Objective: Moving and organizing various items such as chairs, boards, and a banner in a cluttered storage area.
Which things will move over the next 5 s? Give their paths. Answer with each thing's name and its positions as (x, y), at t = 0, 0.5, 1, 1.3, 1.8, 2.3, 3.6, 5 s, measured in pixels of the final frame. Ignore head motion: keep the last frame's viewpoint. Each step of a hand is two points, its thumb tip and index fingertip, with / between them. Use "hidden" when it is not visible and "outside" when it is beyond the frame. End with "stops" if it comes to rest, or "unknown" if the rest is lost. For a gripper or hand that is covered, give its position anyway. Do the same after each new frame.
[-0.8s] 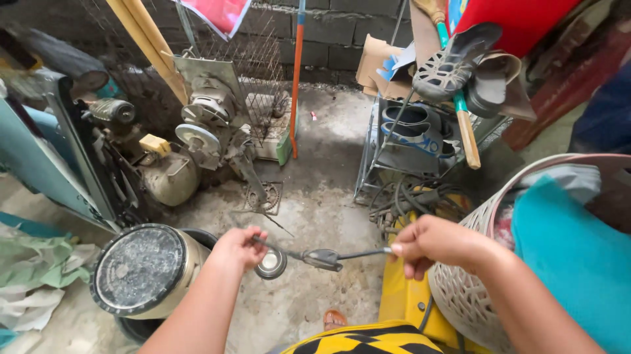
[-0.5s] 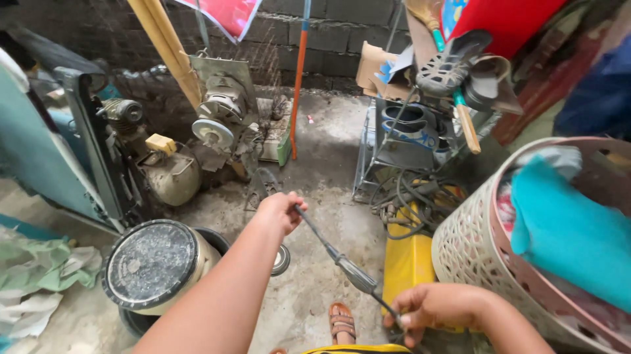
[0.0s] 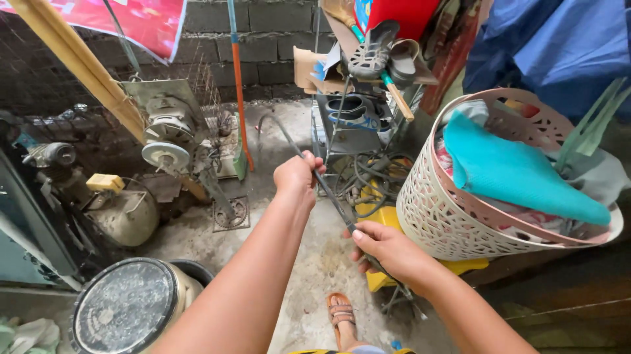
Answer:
black control cable: (325, 187) (361, 63) outside outside outside outside (347, 13) (329, 11)
gray perforated clog: (373, 51) (373, 51) (373, 51) (373, 51) (373, 51) (373, 51) (410, 28) (340, 14)
left hand: (311, 156)/(312, 156) (316, 71)/(317, 66) (362, 17)/(363, 15) outside outside (343, 37)/(347, 41) (345, 47)/(347, 51) (316, 50)/(320, 59)
right hand: (355, 238)/(348, 244) (388, 131)/(386, 116) (422, 65)/(423, 47) (409, 36)/(410, 19) (384, 10)/outside (373, 47)/(372, 35) (402, 36)/(409, 33) (358, 29)/(358, 29)

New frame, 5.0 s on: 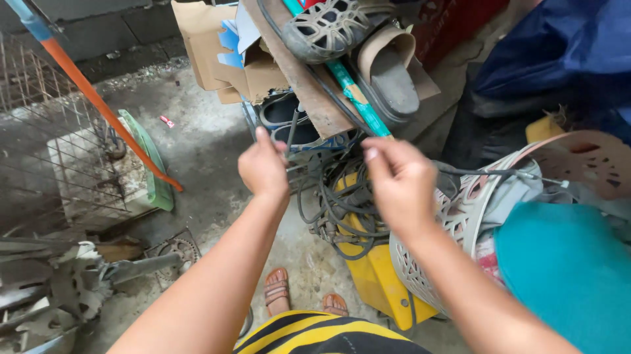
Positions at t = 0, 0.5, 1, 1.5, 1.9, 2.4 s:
left hand: (273, 132)/(283, 139) (252, 187)/(278, 163) (257, 260)/(257, 254) (256, 262)/(258, 260) (263, 242)/(265, 241) (268, 240)/(269, 239)
right hand: (374, 146)/(371, 138) (302, 158)/(280, 166) (272, 230)/(271, 232) (293, 228)/(293, 226) (306, 220)/(305, 219) (301, 234)/(301, 231)

